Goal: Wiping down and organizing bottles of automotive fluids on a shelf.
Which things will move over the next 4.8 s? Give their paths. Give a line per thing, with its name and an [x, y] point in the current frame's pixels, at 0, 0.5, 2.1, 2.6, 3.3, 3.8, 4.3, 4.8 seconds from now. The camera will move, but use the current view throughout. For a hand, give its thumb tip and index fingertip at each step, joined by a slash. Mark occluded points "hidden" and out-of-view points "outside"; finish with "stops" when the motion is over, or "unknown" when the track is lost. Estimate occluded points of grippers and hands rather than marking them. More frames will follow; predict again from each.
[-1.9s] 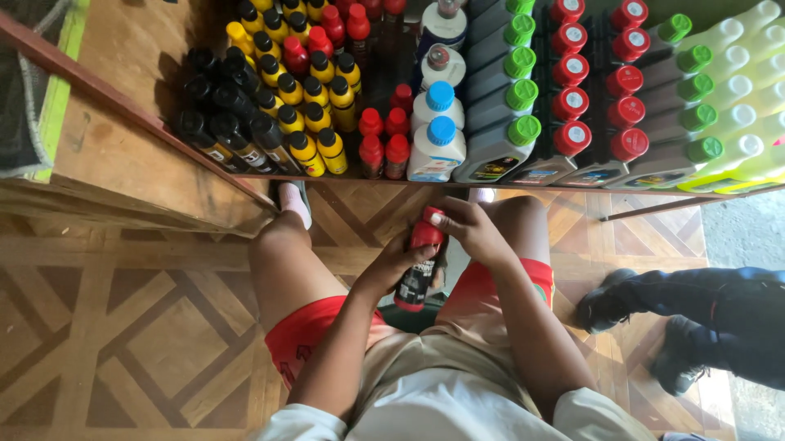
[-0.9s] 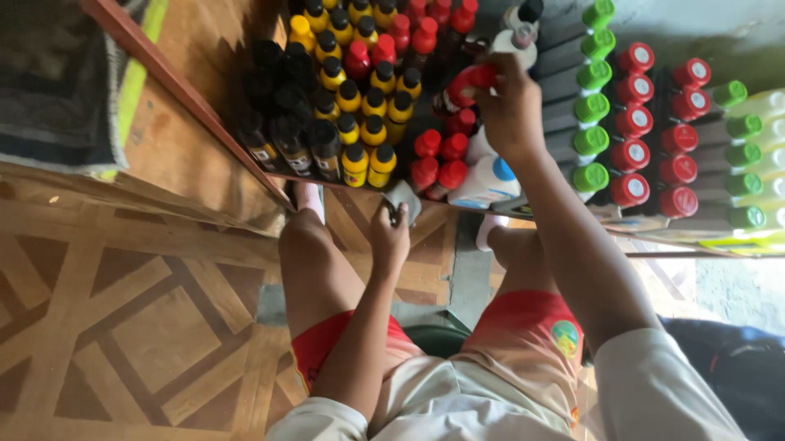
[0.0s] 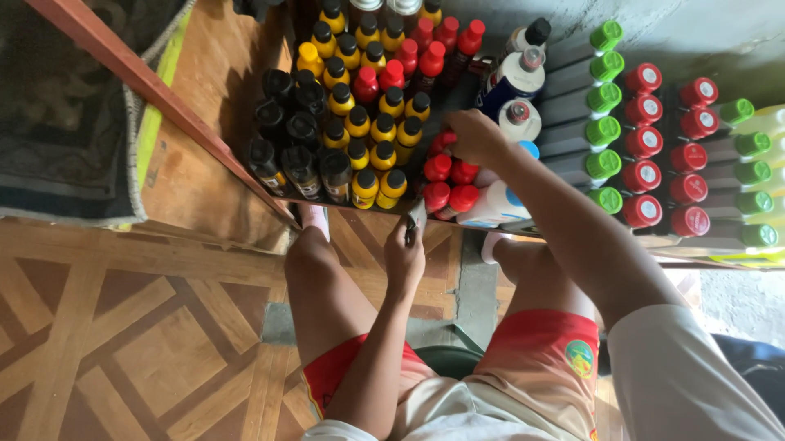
red bottle with black label: [442, 146] [455, 136] stops
red bottle with red and white printed label: [429, 65] [437, 65] [488, 274] [487, 277] [496, 275] [477, 304] [458, 287] [481, 303]
small grey cloth: [415, 220] [418, 224] [493, 260] [490, 264] [484, 263] [479, 262] [433, 240] [454, 243]
left hand: [416, 225]/[420, 220] [425, 224]/[420, 211] [495, 263]/[476, 240] [498, 266]/[478, 245] [492, 256]/[484, 238] [484, 280]/[475, 249] [468, 254]/[442, 234] [488, 264]/[466, 241]
right hand: [442, 145]/[447, 133] [444, 71]/[443, 36] unknown

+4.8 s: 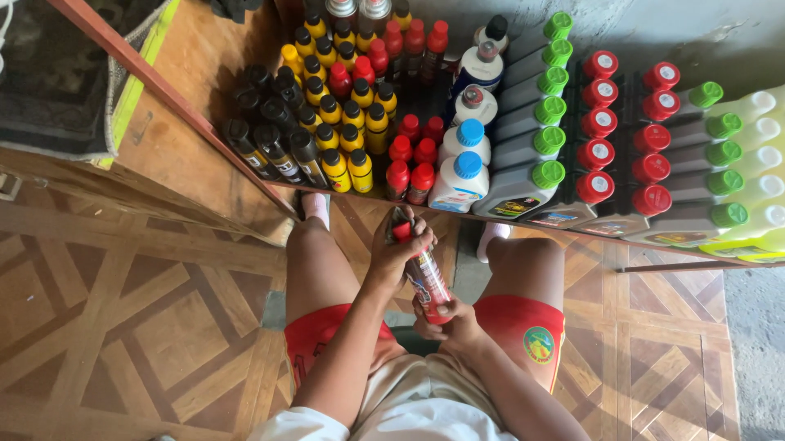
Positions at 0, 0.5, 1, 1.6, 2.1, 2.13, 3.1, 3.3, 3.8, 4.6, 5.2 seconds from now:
red bottle with red and white printed label: [423, 272] [420, 258] [420, 265] [418, 259] [428, 261] [428, 259] [409, 270] [406, 274] [411, 270] [418, 272] [429, 274]
small grey cloth: [401, 218] [399, 215] [397, 214] [394, 218] [408, 211] [410, 209] [386, 219] [383, 227] [382, 224] [394, 228] [420, 223]
left hand: [433, 237]/[413, 217] [429, 230]/[401, 207] [429, 233]/[409, 210] [430, 226]/[414, 216] [438, 228]/[411, 209] [438, 227]/[409, 207] [415, 240]/[394, 223] [403, 239]/[390, 231] [400, 231]/[391, 227] [404, 227]/[394, 229] [426, 235]/[429, 221]
right hand: [442, 313]/[420, 308] [411, 298]/[433, 285] [431, 308]/[423, 303] [412, 299]/[426, 289] [416, 301]/[427, 291] [417, 298]/[431, 288] [416, 314]/[420, 308] [410, 310]/[424, 293] [420, 310]/[425, 305] [420, 309]/[431, 295] [438, 313]/[425, 309]

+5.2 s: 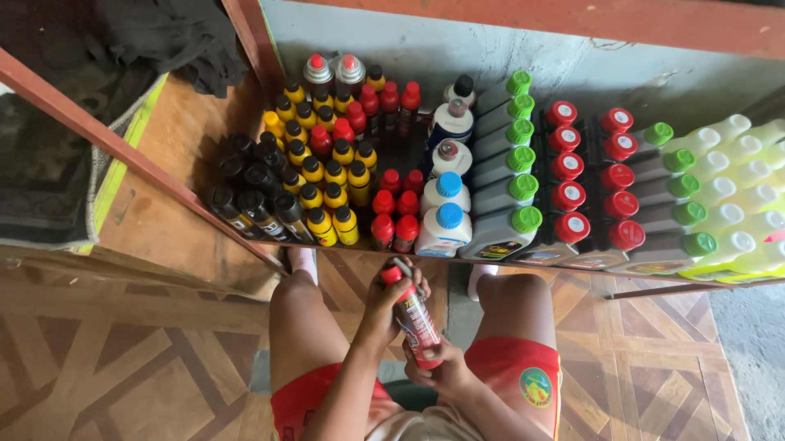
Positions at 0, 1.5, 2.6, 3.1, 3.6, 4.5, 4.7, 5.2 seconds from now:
red bottle with red and white printed label: [413, 318] [412, 314] [407, 295] [438, 304] [431, 281] [473, 271] [477, 269] [491, 280]
small grey cloth: [401, 268] [398, 271] [387, 279] [407, 275] [427, 271] [456, 292] [461, 287] [466, 292]
left hand: [407, 281]/[410, 266] [404, 270]/[396, 254] [426, 289]/[413, 263] [447, 317]/[449, 301] [438, 299]/[427, 256] [463, 304]/[452, 267] [466, 300]/[460, 261] [474, 320]/[467, 275]
right hand: [426, 356]/[413, 353] [408, 348]/[421, 331] [431, 317]/[428, 291] [465, 263]/[453, 252] [426, 276]/[435, 262] [490, 250]/[475, 235] [483, 250]/[467, 238] [524, 252]/[507, 247]

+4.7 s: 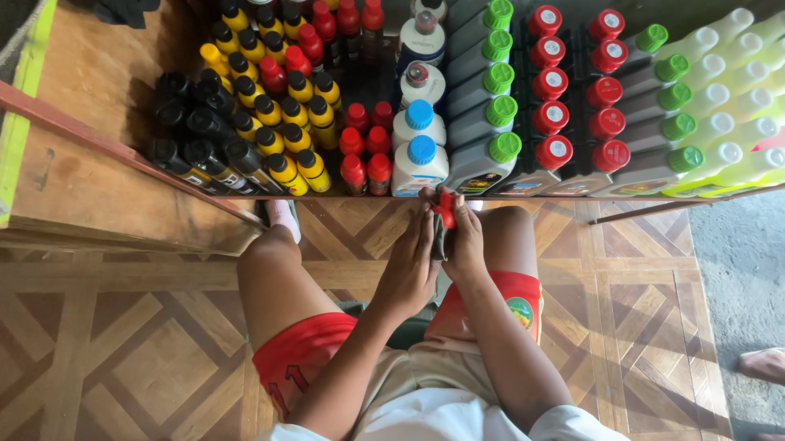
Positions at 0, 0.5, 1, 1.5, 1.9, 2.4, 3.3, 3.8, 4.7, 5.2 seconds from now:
red bottle with red and white printed label: [444, 220] [463, 232] [428, 241] [451, 235] [400, 225] [368, 63] [383, 100] [390, 89] stops
red bottle with black label: [312, 43] [312, 43] [312, 43] [312, 43] [312, 43] [312, 43] [312, 43] [312, 43] [355, 134] [390, 224]
small grey cloth: [437, 239] [443, 244] [414, 236] [422, 254] [374, 257] [337, 202] [335, 195] [334, 192] [328, 194] [350, 197]
left hand: [443, 252]/[434, 211] [453, 272]/[443, 226] [429, 250]/[415, 212] [443, 268]/[429, 239] [344, 214]/[375, 233] [346, 210]/[344, 198] [344, 199]/[345, 200] [342, 197]/[341, 192] [331, 198]/[339, 192] [407, 215]/[395, 198]
right hand: [459, 198]/[442, 186] [504, 196]/[486, 192] [443, 215]/[444, 197] [485, 204]/[486, 194] [438, 218]/[437, 188] [404, 67]/[394, 31] [392, 100]/[396, 93] [355, 39]/[343, 22] [381, 115]/[369, 71] [424, 239]/[422, 196]

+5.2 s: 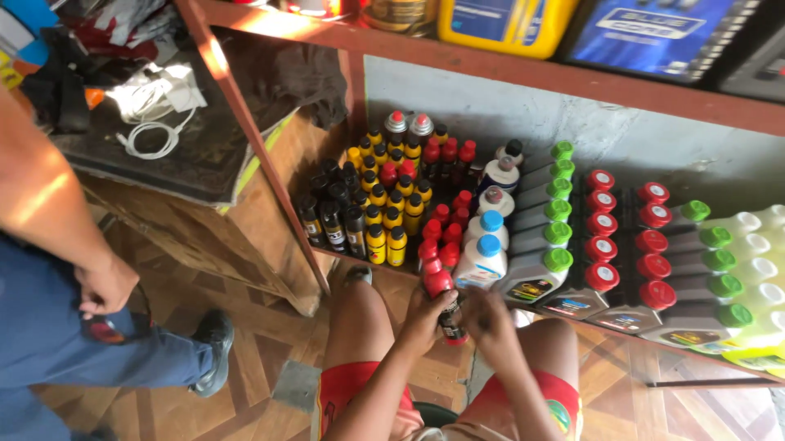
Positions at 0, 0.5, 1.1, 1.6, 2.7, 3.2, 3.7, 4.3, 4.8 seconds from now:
red bottle with black label: [442, 298] [460, 316] [448, 311] [442, 327] [481, 332] [456, 332] [444, 326] [451, 330] [427, 326]
small grey cloth: [413, 269] [435, 275] [435, 273] [431, 277] [480, 294] [441, 287] [426, 282] [437, 278] [412, 284]
left hand: [458, 293]/[449, 279] [466, 287]/[465, 279] [458, 286]/[449, 274] [451, 297]/[440, 279] [490, 304]/[486, 289] [455, 293]/[454, 286] [438, 279]/[436, 282] [446, 273]/[448, 277] [427, 273]/[419, 287]
right hand: [465, 320]/[471, 283] [470, 335]/[456, 333] [434, 351]/[453, 320] [444, 363]/[439, 353] [462, 362]/[468, 349] [445, 362]/[449, 358] [431, 356]/[435, 351] [463, 370]/[435, 355] [418, 355]/[431, 343]

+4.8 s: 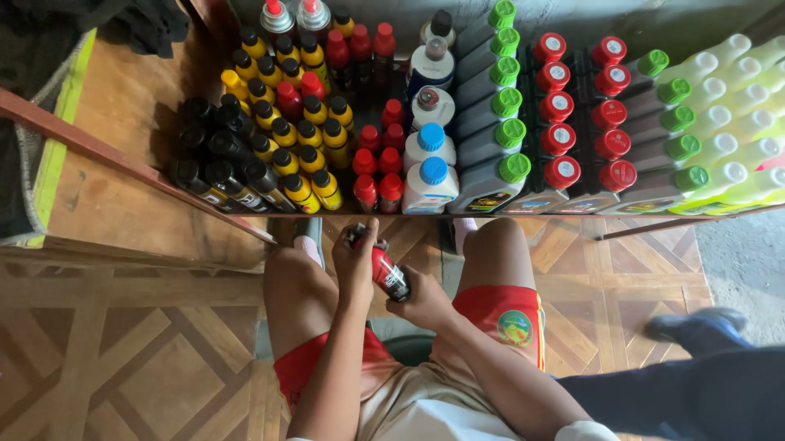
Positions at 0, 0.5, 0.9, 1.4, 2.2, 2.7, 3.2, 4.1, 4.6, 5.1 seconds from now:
red bottle with black label: [388, 273] [397, 283] [416, 250] [409, 248] [435, 282] [451, 262] [435, 278] [451, 274] [422, 293] [433, 282]
small grey cloth: [359, 234] [377, 239] [396, 229] [414, 245] [422, 265] [424, 269] [411, 271] [419, 276] [413, 278] [406, 279]
left hand: [372, 218]/[368, 235] [391, 223]/[384, 246] [425, 236]/[409, 214] [418, 231]/[396, 215] [435, 270]/[439, 273] [442, 297]/[442, 279] [416, 275]/[428, 284] [428, 278]/[427, 297] [436, 291]/[434, 277] [423, 297]/[422, 297]
right hand: [386, 303]/[397, 285] [399, 322]/[402, 310] [403, 285]/[412, 279] [405, 286]/[424, 242] [462, 249]/[450, 235] [478, 231]/[474, 226] [468, 238]/[448, 230] [491, 237]/[473, 223] [445, 247]/[434, 245] [477, 253]/[458, 233]

